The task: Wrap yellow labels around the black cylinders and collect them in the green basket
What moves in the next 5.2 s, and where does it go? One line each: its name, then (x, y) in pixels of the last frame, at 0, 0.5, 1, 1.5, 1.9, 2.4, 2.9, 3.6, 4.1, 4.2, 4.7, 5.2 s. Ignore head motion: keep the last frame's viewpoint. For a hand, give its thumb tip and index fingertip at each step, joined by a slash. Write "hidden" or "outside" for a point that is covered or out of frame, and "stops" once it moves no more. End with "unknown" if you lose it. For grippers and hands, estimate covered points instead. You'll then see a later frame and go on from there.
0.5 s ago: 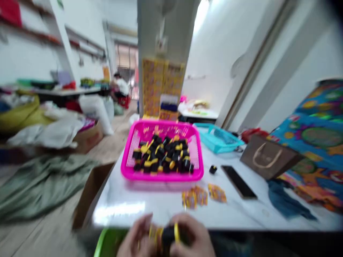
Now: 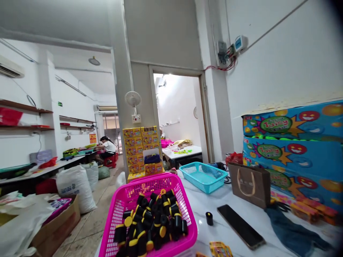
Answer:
left hand: (164, 245)/(146, 213) outside outside outside outside outside outside outside outside outside outside outside

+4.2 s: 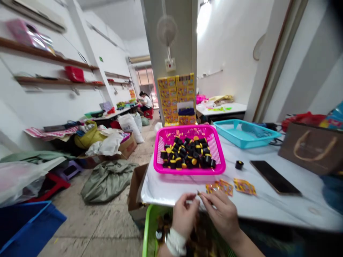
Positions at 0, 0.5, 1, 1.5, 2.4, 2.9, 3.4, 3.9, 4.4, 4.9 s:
yellow printed label: (200, 194) (202, 209) (198, 213) (198, 216) (175, 212) (172, 216) (177, 206) (179, 208) (181, 212) (184, 214)
black cylinder with yellow cap: hidden hidden hidden hidden hidden (195, 161) (185, 204) (188, 207) (189, 211) (193, 212)
left hand: (199, 199)/(196, 200) (197, 201)/(194, 209) (194, 218)/(196, 215) (185, 219)/(186, 218) (173, 209)/(175, 214) (170, 210)/(171, 214) (175, 203)/(176, 207) (178, 204)/(180, 210) (180, 207)/(181, 213) (181, 209)/(181, 219)
right hand: (205, 196)/(202, 195) (203, 202)/(207, 215) (202, 207)/(207, 225) (201, 212)/(206, 230) (191, 179)/(190, 179) (194, 165)/(191, 158) (187, 210)/(183, 198) (188, 212)/(184, 203) (189, 215)/(188, 206) (192, 214)/(190, 207)

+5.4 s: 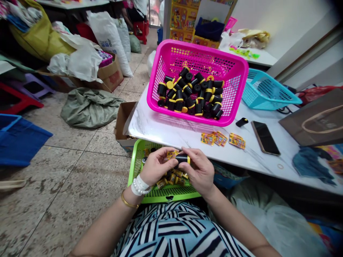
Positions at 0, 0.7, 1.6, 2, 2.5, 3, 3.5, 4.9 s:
yellow printed label: (172, 155) (175, 159) (179, 163) (178, 164) (180, 172) (182, 169) (184, 170) (180, 173)
black cylinder with yellow cap: (182, 159) (183, 160) (182, 164) (180, 165) (181, 173) (185, 170) (186, 171) (181, 173)
left hand: (178, 160)/(175, 150) (180, 159)/(178, 154) (183, 168)/(183, 158) (179, 166)/(180, 161) (178, 167)/(179, 169) (181, 166)/(179, 171) (182, 165)/(183, 168) (178, 166)/(179, 174)
right hand: (182, 164)/(183, 147) (190, 166)/(188, 157) (185, 171)/(187, 161) (183, 170)/(184, 162) (184, 179)/(185, 172) (188, 172)/(186, 165) (191, 171)/(188, 169) (183, 177)/(183, 172)

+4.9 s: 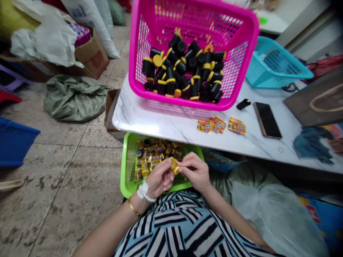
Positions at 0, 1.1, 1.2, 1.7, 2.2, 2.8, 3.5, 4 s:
yellow printed label: hidden (198, 125) (197, 125) (201, 124) (183, 136) (181, 141) (178, 144) (176, 148)
left hand: (172, 160)/(173, 167) (193, 125)/(189, 126) (196, 123)/(191, 125) (201, 121)/(194, 123) (182, 131)/(176, 140) (170, 145)/(173, 146) (169, 151)/(171, 149) (163, 151)/(164, 148)
right hand: (177, 171)/(177, 166) (201, 124)/(200, 126) (201, 125)/(200, 129) (205, 121)/(202, 125) (184, 132)/(186, 139) (186, 136)/(185, 149) (180, 144)/(184, 154) (179, 144)/(185, 157)

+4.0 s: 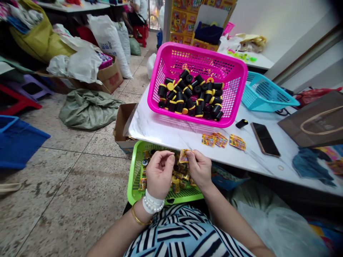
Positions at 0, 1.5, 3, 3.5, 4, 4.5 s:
yellow printed label: (184, 156) (165, 151) (168, 160) (170, 160) (174, 163) (172, 164)
black cylinder with yellow cap: (199, 109) (206, 107) (171, 172) (183, 166) (183, 165) (182, 168)
left hand: (174, 157)/(175, 155) (164, 148)/(161, 152) (166, 158)/(165, 159) (169, 155)/(166, 160) (173, 156)/(170, 162) (174, 163)/(170, 156)
right hand: (187, 153)/(192, 165) (201, 117)/(201, 107) (172, 181)/(169, 168) (180, 173)/(183, 166) (181, 170)/(181, 162) (178, 172)/(183, 167)

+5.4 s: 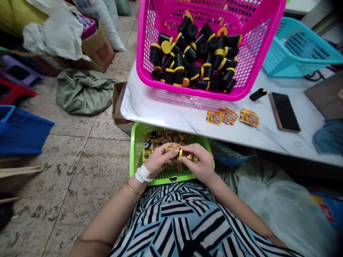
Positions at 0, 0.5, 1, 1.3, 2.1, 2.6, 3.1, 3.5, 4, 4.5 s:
yellow printed label: (173, 150) (174, 153) (174, 154) (174, 155) (183, 158) hidden hidden hidden hidden hidden
black cylinder with yellow cap: (176, 151) (176, 153) (176, 154) (176, 156) (183, 159) hidden hidden hidden hidden hidden
yellow printed label: hidden hidden hidden hidden hidden (212, 113) (197, 124) (188, 121) (182, 137) (175, 150)
left hand: (177, 151)/(177, 148) (180, 157)/(180, 151) (179, 158)/(180, 151) (179, 158)/(179, 153) (181, 149)/(180, 155) (179, 149)/(173, 144) (197, 130)/(192, 130) (186, 126)/(181, 125) (169, 137)/(167, 139) (176, 146)/(173, 151)
right hand: (180, 158)/(180, 151) (179, 159)/(180, 152) (180, 159)/(182, 154) (182, 157)/(179, 155) (185, 160)/(184, 155) (216, 119)/(214, 115) (206, 132)/(204, 129) (195, 136)/(193, 136) (186, 137)/(180, 131) (175, 153)/(176, 155)

